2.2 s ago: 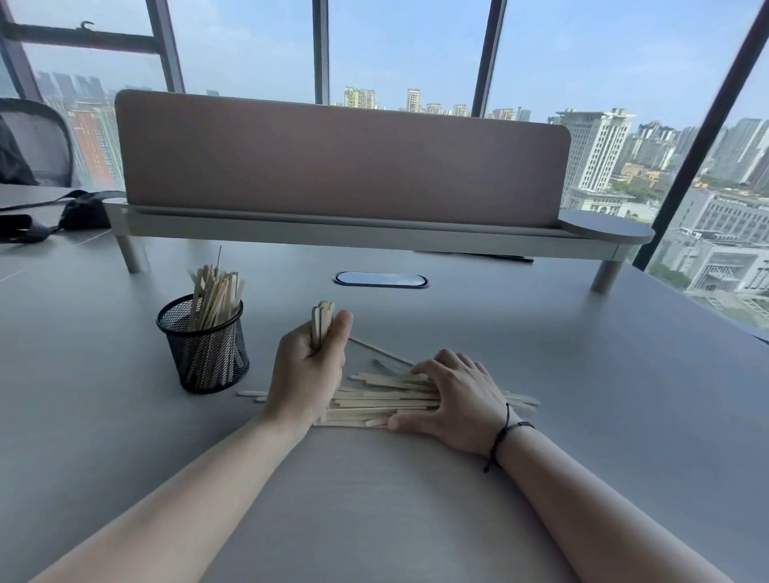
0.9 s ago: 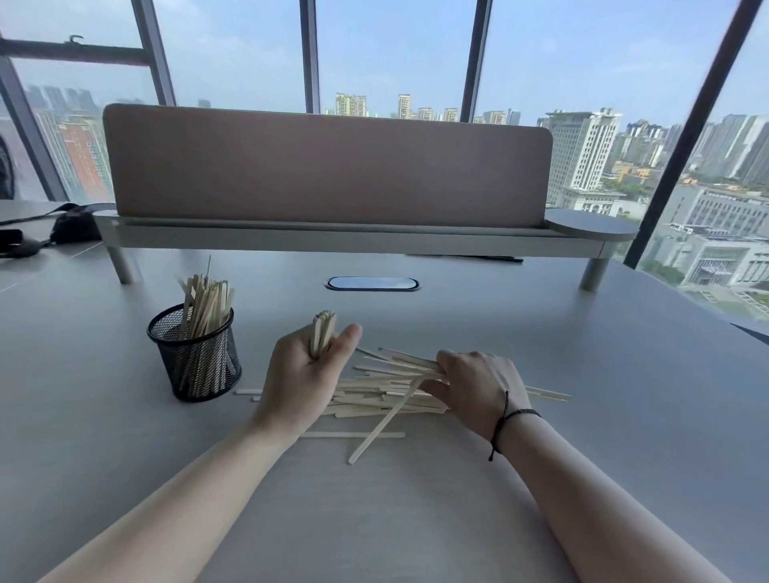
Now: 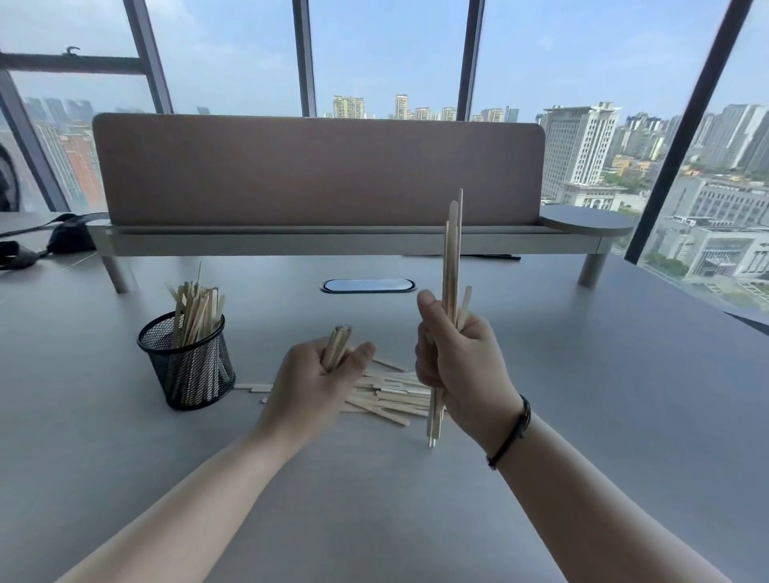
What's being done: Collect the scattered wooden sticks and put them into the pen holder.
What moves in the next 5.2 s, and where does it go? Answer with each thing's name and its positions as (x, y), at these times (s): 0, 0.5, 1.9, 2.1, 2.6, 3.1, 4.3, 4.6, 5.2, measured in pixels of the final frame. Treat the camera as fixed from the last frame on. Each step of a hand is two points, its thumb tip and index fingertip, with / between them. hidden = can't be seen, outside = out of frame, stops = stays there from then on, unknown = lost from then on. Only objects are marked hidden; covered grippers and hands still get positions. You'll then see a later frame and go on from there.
bundle of wooden sticks: (329, 367) (330, 394) (134, 284) (150, 315) hidden hidden hidden hidden hidden
bundle of wooden sticks: (445, 331) (423, 381) (193, 285) (182, 303) (191, 328) hidden hidden hidden hidden
left hand: (373, 344)/(334, 377) (370, 342)/(339, 390) (135, 178)/(115, 236) (147, 223)/(162, 260) (180, 270)/(204, 293) (196, 283)/(199, 260) (357, 438)/(343, 348) (397, 429)/(373, 343) (411, 408)/(391, 356)
right hand: (417, 296)/(451, 347) (380, 348)/(411, 386) (198, 176)/(210, 234) (172, 207)/(194, 250) (168, 262)/(171, 269) (190, 245)/(196, 253) (410, 390)/(426, 359) (403, 418)/(421, 360) (409, 411)/(421, 357)

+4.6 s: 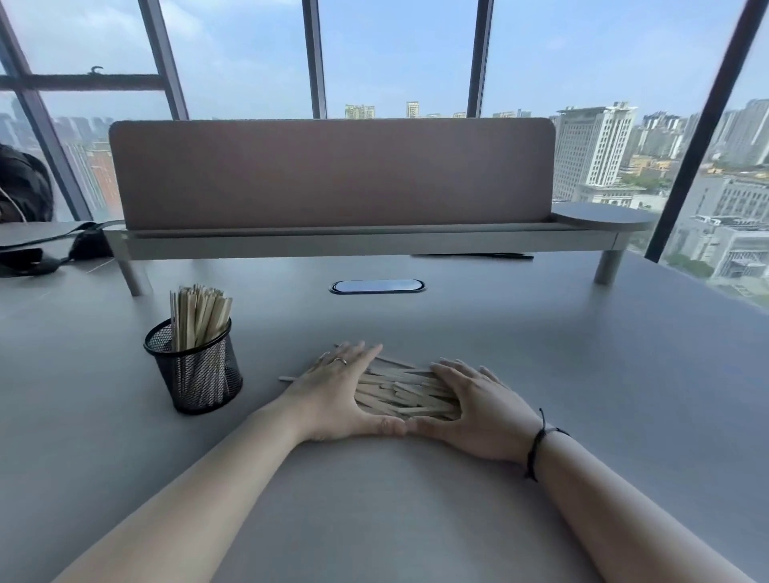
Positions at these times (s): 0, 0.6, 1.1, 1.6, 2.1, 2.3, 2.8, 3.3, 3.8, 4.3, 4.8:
bundle of wooden sticks: hidden hidden (365, 393) (363, 385) (348, 375) (346, 365) (325, 301) (335, 355) (306, 347) (302, 347) (309, 353)
bundle of wooden sticks: hidden hidden (437, 391) (444, 386) (444, 378) (448, 371) (429, 398) (414, 402) (405, 403) stops
left hand: (404, 429)/(380, 342) (418, 407)/(399, 355) (404, 394)/(400, 390) (399, 390)/(383, 386) (402, 384)/(358, 374) (388, 363)/(343, 368) (351, 278)/(320, 320) (367, 309)/(340, 346) (330, 299)/(296, 334) (324, 299)/(295, 339) (335, 307)/(304, 344)
right hand: (410, 417)/(429, 359) (416, 410)/(430, 356) (411, 409)/(417, 358) (421, 399)/(422, 361) (430, 384)/(424, 362) (434, 372)/(432, 365) (416, 404)/(412, 378) (371, 421)/(389, 387) (373, 416)/(405, 399) (373, 411)/(415, 399) (383, 403)/(417, 400)

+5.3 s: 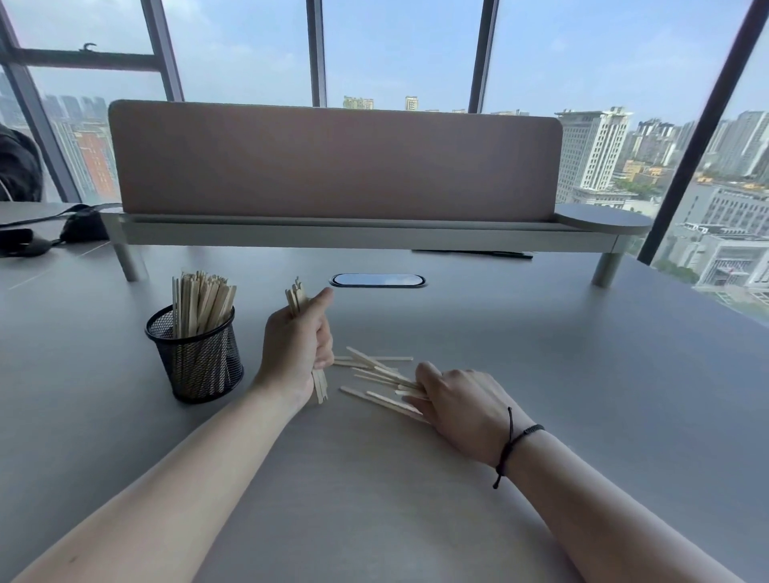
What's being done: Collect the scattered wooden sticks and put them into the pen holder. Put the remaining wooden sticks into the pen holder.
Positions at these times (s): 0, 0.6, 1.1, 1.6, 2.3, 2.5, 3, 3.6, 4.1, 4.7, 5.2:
bundle of wooden sticks: (309, 341) (313, 343) (329, 382) (310, 393) (232, 326) (146, 256) (183, 311) hidden hidden hidden hidden
bundle of wooden sticks: (415, 387) (438, 346) (415, 337) (379, 397) (307, 361) (225, 281) (189, 304) hidden hidden hidden hidden
small bunch of wooden sticks: hidden (346, 380) (346, 380) (346, 380) (346, 380) (346, 380) (346, 380) (346, 380) (346, 380) (399, 402) (399, 397)
left hand: (332, 295)/(301, 332) (339, 294)/(304, 333) (367, 324)/(341, 373) (346, 332)/(335, 370) (260, 247)/(234, 308) (132, 163)/(153, 225) (173, 246)/(175, 277) (191, 254)/(200, 244) (236, 265)/(224, 248) (405, 417)/(373, 344) (413, 408)/(406, 374)
right hand: (401, 390)/(428, 386) (423, 357)/(464, 377) (362, 333)/(414, 374) (336, 338)/(374, 381) (283, 256)/(324, 309) (235, 164)/(257, 234) (191, 220)/(189, 261) (194, 255)/(177, 279) (283, 284)/(282, 292) (462, 393)/(467, 368) (400, 333)/(398, 328)

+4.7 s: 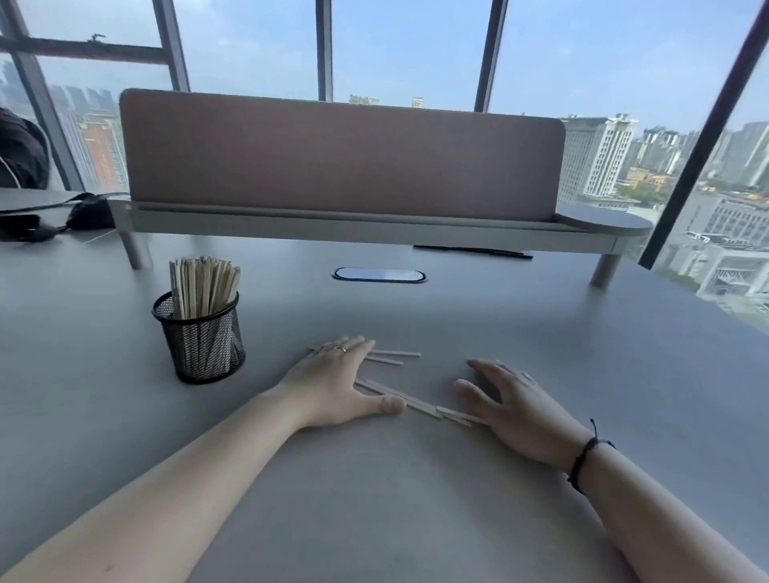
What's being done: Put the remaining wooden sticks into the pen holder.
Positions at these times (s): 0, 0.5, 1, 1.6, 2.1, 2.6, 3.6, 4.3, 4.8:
small bunch of wooden sticks: (396, 392) (395, 389) (402, 385) (394, 385) (383, 372) (312, 331) (321, 335) (307, 344) (185, 249)
left hand: (403, 405)/(373, 335) (411, 396)/(405, 365) (382, 380)/(396, 361) (387, 376)/(392, 382) (367, 360)/(375, 360) (331, 298)/(306, 341) (337, 293)/(334, 343) (320, 293)/(292, 336) (164, 164)/(166, 226)
right hand: (459, 383)/(465, 360) (400, 324)/(398, 319) (418, 344)/(425, 367) (390, 378)/(400, 383) (399, 383)/(402, 387) (407, 370)/(406, 378) (371, 369)/(374, 362) (331, 373)/(335, 353) (263, 342)/(258, 361)

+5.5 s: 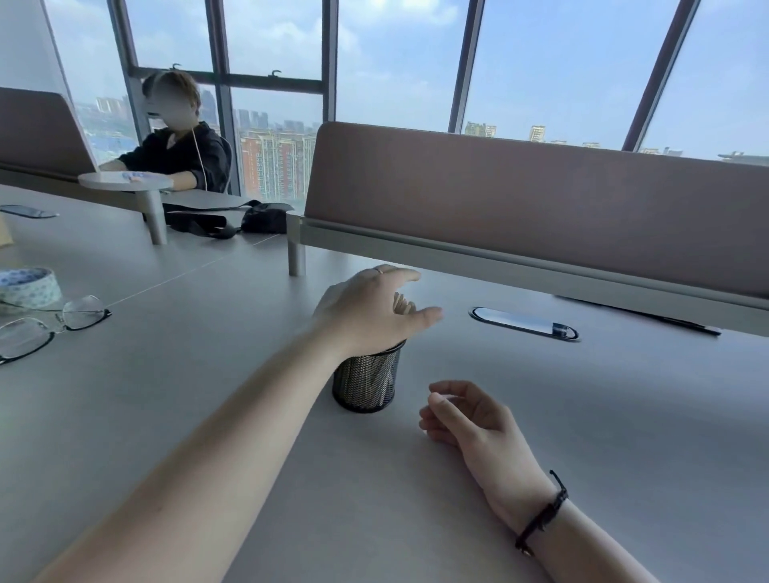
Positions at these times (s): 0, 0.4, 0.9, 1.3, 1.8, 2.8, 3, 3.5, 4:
black mesh pen holder: (367, 374) (367, 374) (415, 372) (526, 408) (513, 461) (493, 361) (477, 332) (456, 301) (457, 301)
left hand: (439, 305)/(416, 268) (416, 306)/(418, 273) (446, 376)/(378, 311) (461, 400)/(460, 369) (522, 502)/(531, 444) (476, 394)/(485, 349) (457, 363)/(451, 317) (439, 329)/(425, 289) (442, 330)/(428, 293)
right hand: (431, 398)/(427, 395) (430, 403)/(429, 399) (475, 384)/(474, 376) (544, 390)/(532, 378) (498, 493)/(514, 414) (459, 370)/(502, 359) (451, 334)/(486, 335) (435, 300)/(466, 307) (434, 305)/(466, 305)

